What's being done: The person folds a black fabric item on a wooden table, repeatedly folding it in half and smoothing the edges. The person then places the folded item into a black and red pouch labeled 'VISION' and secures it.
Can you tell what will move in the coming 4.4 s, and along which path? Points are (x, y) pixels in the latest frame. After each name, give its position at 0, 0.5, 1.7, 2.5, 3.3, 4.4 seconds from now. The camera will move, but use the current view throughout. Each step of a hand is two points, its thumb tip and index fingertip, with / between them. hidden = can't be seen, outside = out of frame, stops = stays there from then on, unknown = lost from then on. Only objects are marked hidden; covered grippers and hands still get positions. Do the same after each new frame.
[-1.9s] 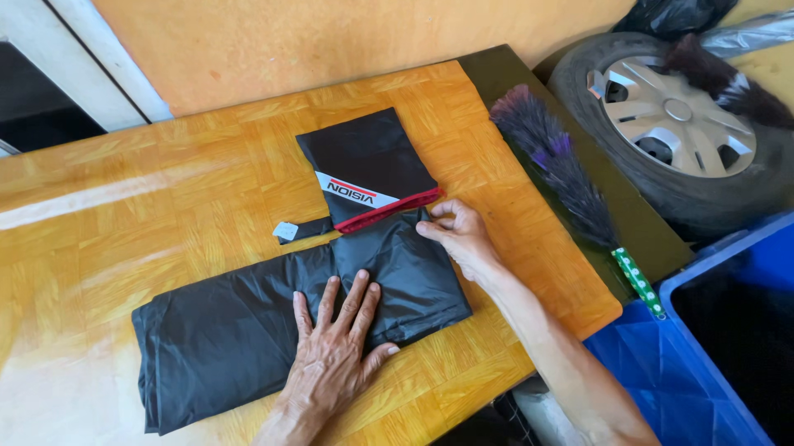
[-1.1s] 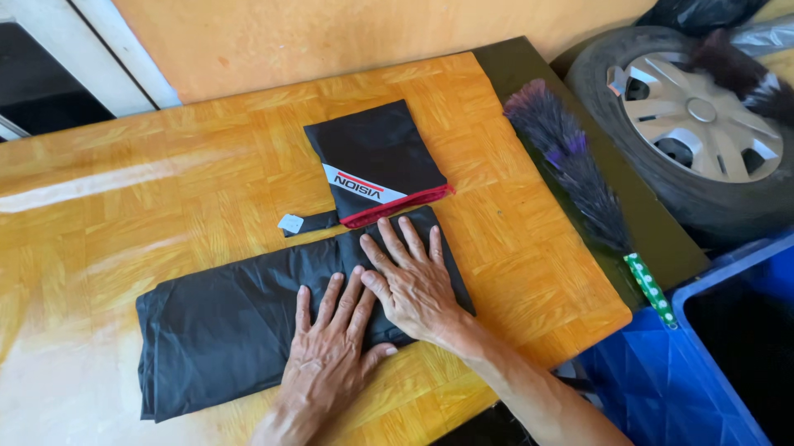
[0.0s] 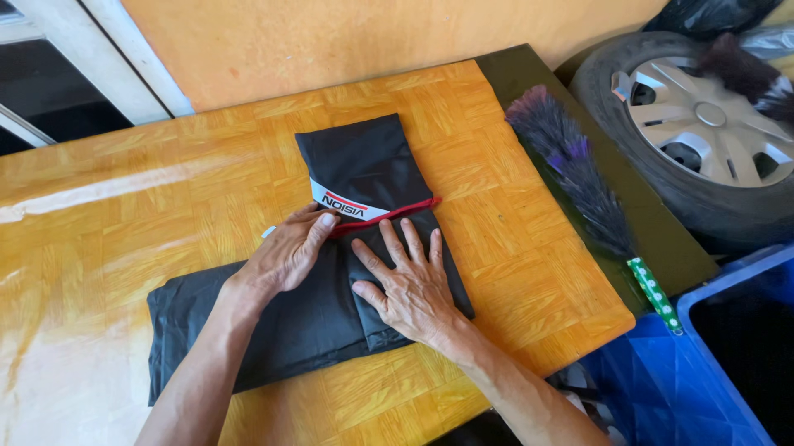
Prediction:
left hand: (337, 210)/(354, 216) (351, 237)/(357, 226) (352, 270)/(352, 250) (364, 280)/(355, 238) (369, 289)/(356, 240) (377, 320)/(349, 256)
right hand: (355, 287)/(352, 242) (354, 286)/(353, 242) (354, 289)/(363, 235) (426, 209)/(437, 227) (383, 268)/(404, 221) (354, 285)/(343, 240)

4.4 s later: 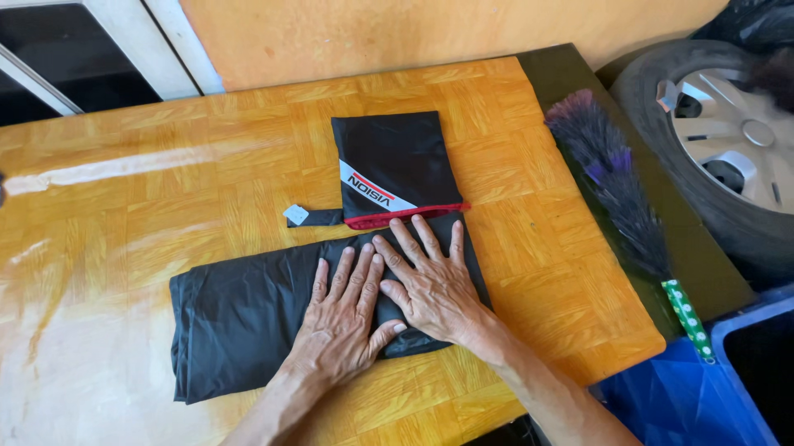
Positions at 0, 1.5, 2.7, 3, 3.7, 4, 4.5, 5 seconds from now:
left hand: (405, 326)/(381, 257) (407, 322)/(382, 257) (406, 331)/(380, 258) (409, 332)/(384, 263) (340, 310)/(306, 268) (337, 313)/(306, 273) (235, 334)/(136, 334) (242, 370)/(207, 329)
right hand: (382, 287)/(375, 240) (389, 289)/(410, 232) (388, 311)/(401, 233) stops

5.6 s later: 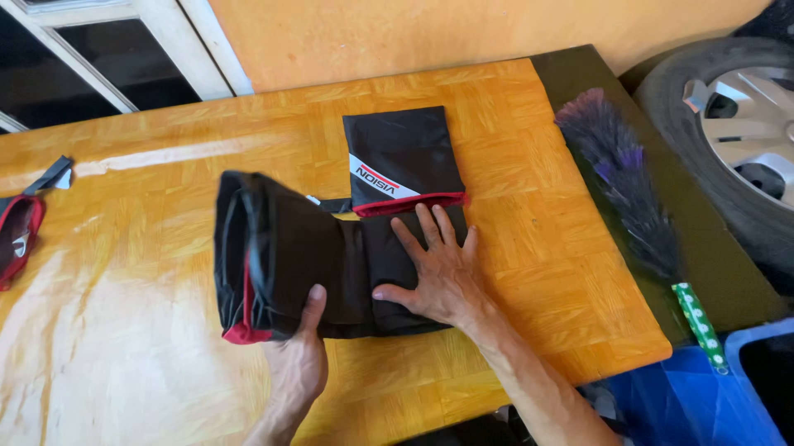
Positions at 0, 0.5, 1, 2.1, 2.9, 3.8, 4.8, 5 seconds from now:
folded black fabric with red trim: (337, 266) (432, 248) (429, 246) (326, 272) (324, 278) (333, 280) stops
left hand: (318, 289)/(282, 270) (436, 323)/(428, 251) (432, 308)/(398, 244) (354, 296)/(320, 279) (279, 289)/(243, 290) (241, 294)/(222, 284) (235, 273)/(238, 245) (237, 275)/(234, 240)
right hand: (375, 293)/(393, 220) (387, 208)/(407, 166) (408, 232)/(418, 190) (372, 293)/(391, 221) (372, 297)/(382, 213) (368, 297)/(373, 212) stops

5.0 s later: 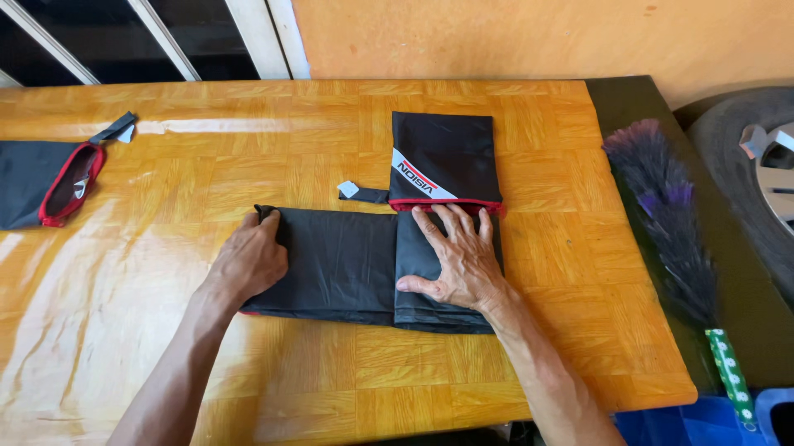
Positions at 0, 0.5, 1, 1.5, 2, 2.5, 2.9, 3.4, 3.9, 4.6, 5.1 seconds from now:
left hand: (274, 248)/(276, 215) (268, 247)/(226, 222) (227, 277)/(245, 257) (276, 276)/(255, 239) (281, 301)/(291, 249) (281, 289)/(288, 253) (281, 277)/(268, 240) (284, 274)/(270, 244) (284, 283)/(290, 252) (278, 277)/(276, 245) (283, 272)/(214, 231)
right hand: (397, 289)/(414, 208) (397, 289)/(415, 208) (398, 287)/(415, 209) (398, 289)/(415, 208) (397, 289)/(414, 209) (397, 288)/(413, 209) (397, 288)/(413, 209) (397, 288)/(412, 208) (396, 287)/(412, 209) (393, 283)/(461, 200) (394, 283)/(464, 202)

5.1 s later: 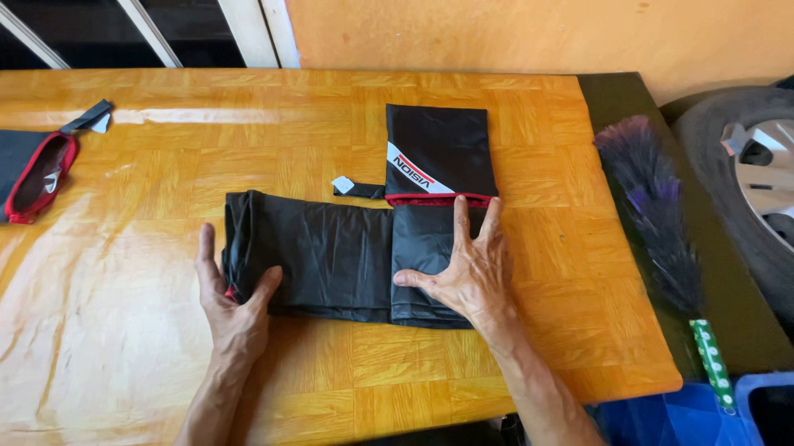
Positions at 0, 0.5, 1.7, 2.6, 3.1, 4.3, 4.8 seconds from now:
folded black fabric with red trim: (362, 261) (357, 261) (369, 259) (363, 263) (376, 264) (364, 267) (391, 264)
left hand: (277, 271)/(203, 229) (326, 285)/(297, 253) (339, 280)/(319, 260) (263, 267)/(240, 229) (267, 287)/(270, 235) (260, 282)/(254, 231) (258, 262)/(203, 235)
right hand: (393, 280)/(462, 198) (392, 283)/(456, 200) (395, 290)/(389, 239) (396, 298)/(389, 247) (398, 303)/(391, 245) (468, 273)/(445, 206) (575, 276)/(585, 211)

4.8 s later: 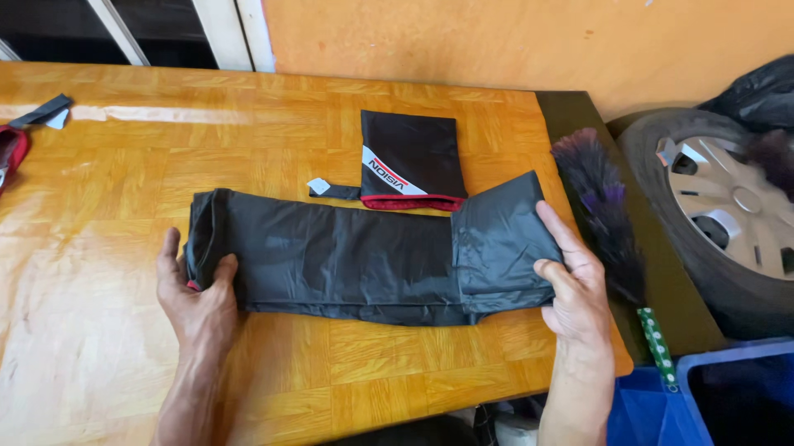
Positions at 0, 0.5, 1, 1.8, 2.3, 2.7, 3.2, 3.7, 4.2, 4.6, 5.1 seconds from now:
folded black fabric with red trim: (370, 258) (378, 263) (323, 258) (315, 263) (319, 261) (316, 262) (317, 259) (323, 259) (323, 259) (336, 263) (320, 261)
left hand: (232, 259)/(173, 232) (220, 256)/(175, 233) (221, 256)/(177, 232) (369, 270)/(343, 224) (359, 274)/(355, 234) (355, 271)/(354, 232) (361, 279)/(374, 224) (364, 293)/(370, 222) (370, 284)/(361, 216) (388, 286)/(367, 221) (366, 281)/(353, 227)
right hand: (539, 265)/(546, 206) (562, 280)/(557, 234) (371, 267)/(366, 231) (419, 246)/(433, 214) (456, 222)/(454, 222) (440, 228)/(454, 206) (419, 228)/(430, 202) (407, 237)/(433, 206) (469, 230)/(434, 238) (509, 275)/(422, 234) (350, 322)/(374, 274)

